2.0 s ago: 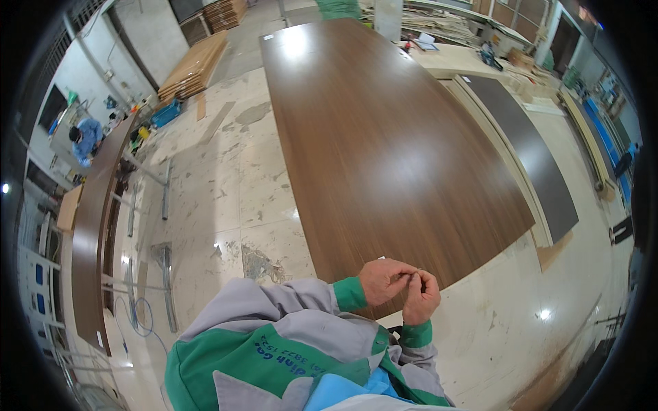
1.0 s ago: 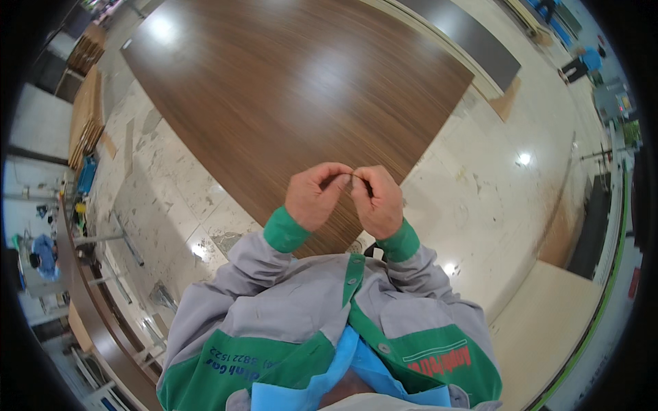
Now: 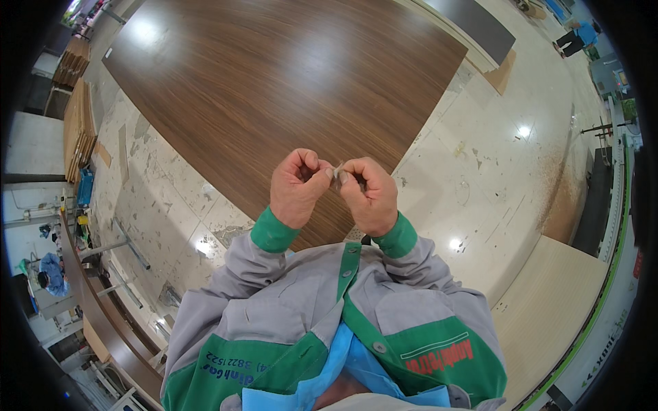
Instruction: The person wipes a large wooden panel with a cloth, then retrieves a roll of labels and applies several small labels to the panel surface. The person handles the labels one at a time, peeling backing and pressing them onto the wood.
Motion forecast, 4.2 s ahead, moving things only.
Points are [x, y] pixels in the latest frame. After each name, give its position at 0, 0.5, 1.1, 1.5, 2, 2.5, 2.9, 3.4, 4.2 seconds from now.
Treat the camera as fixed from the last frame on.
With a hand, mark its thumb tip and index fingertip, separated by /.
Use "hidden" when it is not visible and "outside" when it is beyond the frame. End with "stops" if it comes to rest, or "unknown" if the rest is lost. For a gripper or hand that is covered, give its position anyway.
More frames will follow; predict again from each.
left hand: [326, 171]/[316, 166] [332, 174]/[319, 175] [339, 175]/[329, 180] [338, 173]/[328, 178] [336, 180]/[326, 185] [336, 179]/[323, 184] [338, 177]/[324, 182] [332, 174]/[317, 176] [334, 175]/[315, 178]

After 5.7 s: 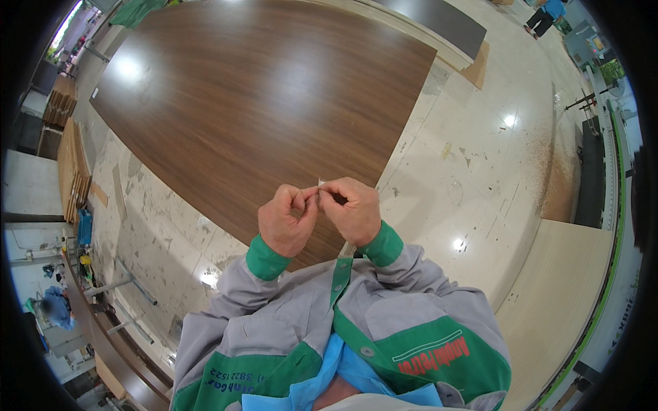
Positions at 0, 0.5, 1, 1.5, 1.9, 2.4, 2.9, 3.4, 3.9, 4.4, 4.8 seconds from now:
small gold label: [321, 185] [321, 182] [321, 182] [322, 187] [319, 193] [319, 188] [320, 196] [319, 196] [316, 199] [314, 196] [308, 187]
left hand: [313, 196]/[298, 204] [312, 195]/[296, 205] [313, 196]/[297, 205] [312, 195]/[294, 204] [309, 194]/[290, 201] [311, 197]/[296, 203] [311, 197]/[291, 201] [308, 195]/[289, 195] [308, 200]/[292, 196] [304, 195]/[288, 192] [291, 188]/[280, 186]

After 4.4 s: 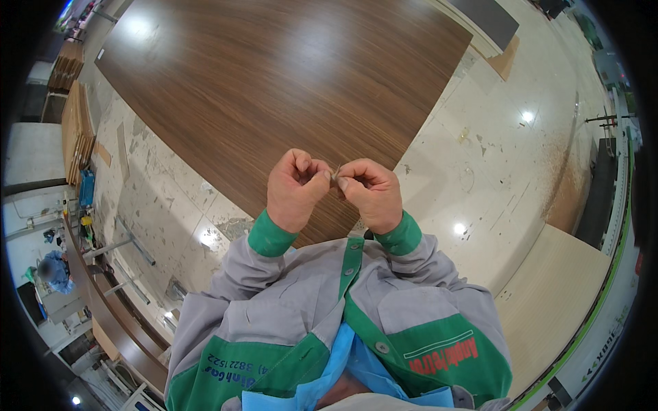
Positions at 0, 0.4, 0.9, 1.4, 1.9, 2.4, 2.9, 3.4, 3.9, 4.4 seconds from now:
small gold label: [335, 177] [329, 165] [292, 157] [308, 215] [321, 244] [338, 277] [367, 243] [327, 241] [316, 247] [319, 237]
left hand: [324, 174]/[306, 169] [310, 165]/[298, 161] [265, 156]/[270, 155] [304, 193]/[321, 196] [307, 229]/[295, 232] [323, 265]/[310, 279] [300, 233]/[277, 231] [315, 261]/[310, 248] [311, 259]/[311, 246] [314, 246]/[306, 238]
right hand: [342, 182]/[339, 178] [358, 171]/[355, 169] [462, 171]/[464, 166] [386, 220]/[387, 208] [346, 247]/[330, 258] [352, 269]/[348, 269] [382, 245]/[380, 242] [329, 235]/[333, 234] [316, 240]/[320, 237] [322, 237]/[323, 231]

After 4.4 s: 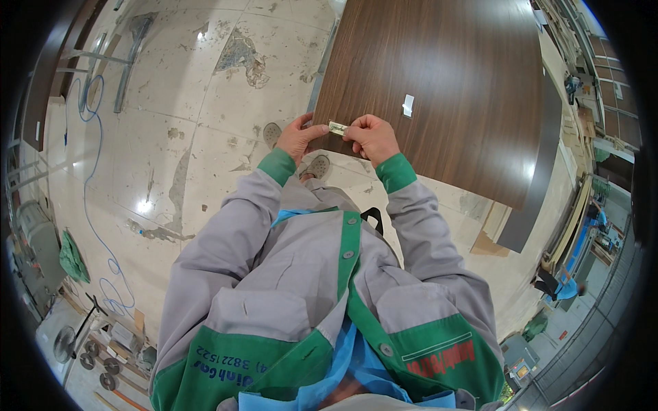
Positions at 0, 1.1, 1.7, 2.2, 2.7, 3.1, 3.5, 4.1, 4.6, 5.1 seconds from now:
left hand: [325, 126]/[316, 116] [331, 125]/[318, 112] [336, 127]/[319, 116] [338, 128]/[318, 115] [348, 130]/[317, 112] [332, 149]/[324, 126] [342, 124]/[322, 118] [352, 130]/[312, 104] [348, 126]/[318, 101] [351, 127]/[311, 99]
right hand: [348, 131]/[352, 131] [347, 131]/[355, 132] [347, 131]/[354, 133] [350, 132]/[363, 123] [392, 130]/[392, 136] [393, 128]/[393, 134] [349, 127]/[367, 133] [372, 119]/[377, 121] stops

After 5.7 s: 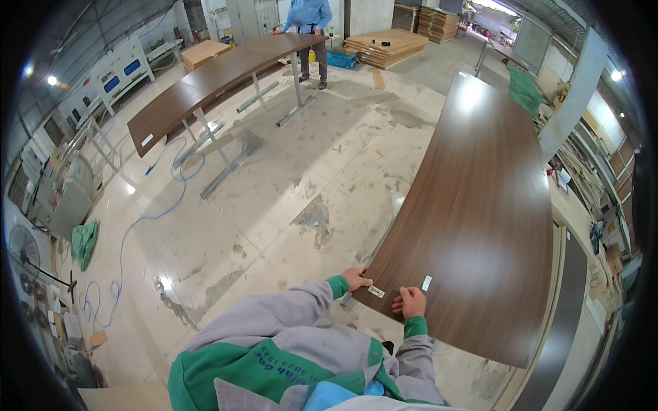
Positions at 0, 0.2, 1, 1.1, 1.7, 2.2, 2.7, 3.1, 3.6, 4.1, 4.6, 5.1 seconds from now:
left hand: [378, 283]/[372, 273] [385, 283]/[371, 272] [385, 295]/[365, 270] [385, 295]/[365, 269] [374, 293]/[372, 269] [375, 286]/[370, 282] [371, 296]/[370, 282] [368, 293]/[368, 278] [367, 291]/[370, 281] [369, 291]/[369, 280] stops
right hand: [403, 288]/[402, 292] [403, 287]/[402, 292] [403, 288]/[402, 292] [403, 289]/[402, 293] [404, 289]/[402, 293] [403, 289]/[401, 293] [389, 291]/[388, 290] [375, 290]/[374, 286] stops

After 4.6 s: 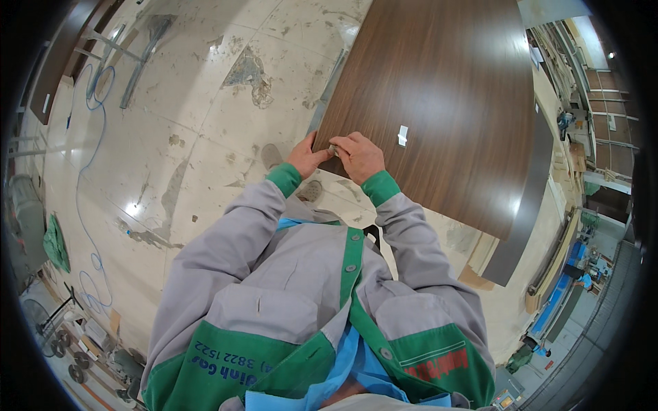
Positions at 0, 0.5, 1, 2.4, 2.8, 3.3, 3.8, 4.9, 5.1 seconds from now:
left hand: [329, 151]/[327, 135] [333, 151]/[329, 135] [335, 152]/[328, 133] [336, 152]/[320, 132] [335, 152]/[319, 131] [335, 153]/[320, 130] [335, 154]/[320, 130] [349, 155]/[321, 117] [330, 146]/[322, 119]
right hand: [338, 149]/[336, 144] [339, 149]/[336, 143] [336, 148]/[339, 144] [340, 150]/[344, 147] [334, 147]/[339, 142] [337, 151]/[343, 146] [338, 150]/[341, 145] [393, 239]/[397, 239] [398, 233]/[402, 234]

